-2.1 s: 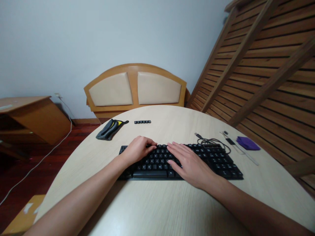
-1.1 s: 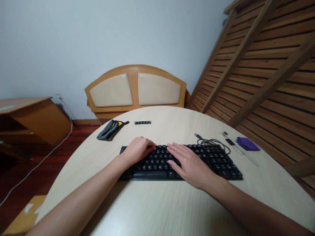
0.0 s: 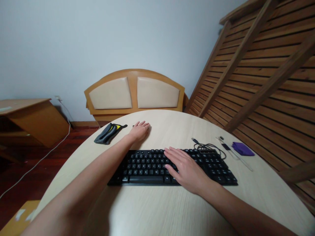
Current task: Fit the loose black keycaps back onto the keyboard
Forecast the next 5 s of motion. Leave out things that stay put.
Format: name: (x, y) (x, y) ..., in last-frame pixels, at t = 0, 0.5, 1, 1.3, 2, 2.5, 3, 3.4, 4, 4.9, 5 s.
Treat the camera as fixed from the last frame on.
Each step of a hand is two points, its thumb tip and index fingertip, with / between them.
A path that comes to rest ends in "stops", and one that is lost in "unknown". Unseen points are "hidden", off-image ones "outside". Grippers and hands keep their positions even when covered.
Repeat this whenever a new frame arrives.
black keycap: (148, 128) (148, 129) (146, 133) (145, 138) (143, 141) (145, 147) (148, 148) (148, 148) stops
left hand: (146, 131)/(151, 126) (146, 132)/(150, 129) (147, 135)/(147, 133) (144, 139)/(143, 138) (143, 144)/(146, 142) (147, 150)/(149, 146) (148, 152)/(152, 147) (148, 150)/(152, 150) stops

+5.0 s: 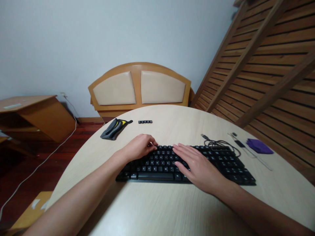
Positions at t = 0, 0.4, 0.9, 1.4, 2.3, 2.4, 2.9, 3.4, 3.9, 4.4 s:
black keycap: (140, 122) (140, 122) (140, 122) (140, 122) (132, 133) (130, 136) (127, 144) (128, 145) stops
left hand: (156, 148)/(158, 148) (156, 148)/(157, 148) (155, 149)/(157, 149) (141, 131)/(140, 128) (132, 134)/(132, 134) (131, 136)/(132, 136) (127, 145)/(130, 147) (127, 147)/(130, 146) (128, 148)/(128, 148) (129, 148)/(127, 150)

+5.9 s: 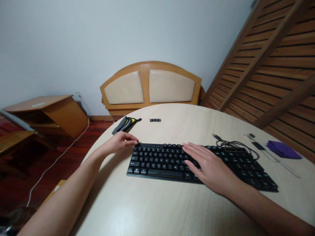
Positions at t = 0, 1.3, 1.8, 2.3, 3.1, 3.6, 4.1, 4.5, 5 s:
black keycap: (151, 120) (151, 120) (151, 120) (151, 121) (147, 140) (146, 143) stops
left hand: (139, 143)/(139, 144) (139, 145)/(138, 148) (145, 129)/(144, 127) (152, 123)/(150, 120) (146, 141)/(148, 140) (145, 145)/(147, 143) (147, 146)/(149, 146) stops

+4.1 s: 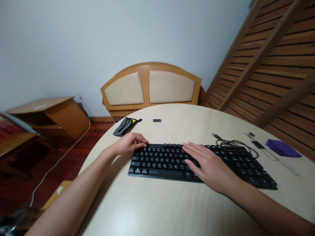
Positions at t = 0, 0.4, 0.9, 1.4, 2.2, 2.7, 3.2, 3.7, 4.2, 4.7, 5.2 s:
black keycap: (154, 121) (154, 121) (154, 121) (154, 121) (154, 122) (152, 123) (149, 132) (152, 139) (150, 143) stops
left hand: (147, 146)/(149, 146) (148, 146)/(148, 147) (147, 146)/(148, 147) (150, 130)/(149, 127) (153, 124)/(152, 122) (154, 125)/(152, 123) (147, 133)/(149, 132) (150, 141)/(154, 139) (149, 144)/(151, 143) (150, 146)/(152, 145) (150, 144)/(153, 145)

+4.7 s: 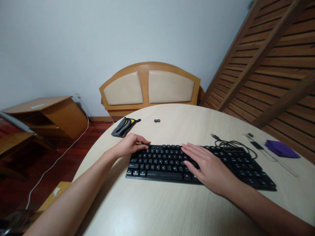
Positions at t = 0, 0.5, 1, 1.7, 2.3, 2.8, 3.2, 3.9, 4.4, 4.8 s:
black keycap: (156, 121) (156, 121) (156, 121) (156, 121) (156, 121) (156, 121) (156, 121) (156, 121) (156, 121) (151, 127)
left hand: (149, 147)/(151, 145) (148, 145)/(152, 146) (149, 146)/(152, 145) (150, 146)/(150, 146) (150, 146)/(150, 147) (150, 146)/(150, 147) (150, 147)/(150, 148) (152, 130)/(152, 127) (157, 123)/(155, 120) (152, 129)/(151, 129)

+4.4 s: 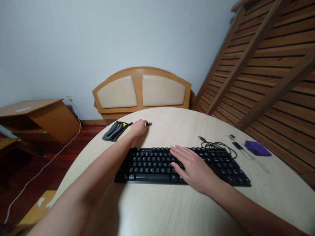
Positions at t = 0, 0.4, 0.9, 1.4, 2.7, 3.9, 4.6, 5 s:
black keycap: (148, 124) (142, 131) (140, 147) (142, 148) (142, 149) hidden hidden hidden
black keycap: (151, 124) (151, 124) (151, 124) (151, 124) (151, 124) (151, 124) (150, 129) (149, 142)
left hand: (149, 127)/(147, 124) (143, 133)/(143, 132) (142, 147)/(145, 146) (142, 148)/(145, 147) stops
right hand: (173, 163)/(168, 152) (173, 163)/(168, 152) (173, 162)/(168, 151) (173, 162)/(169, 151) (172, 162)/(168, 152) (157, 131)/(159, 131) (150, 131)/(152, 129) (149, 143)/(149, 144)

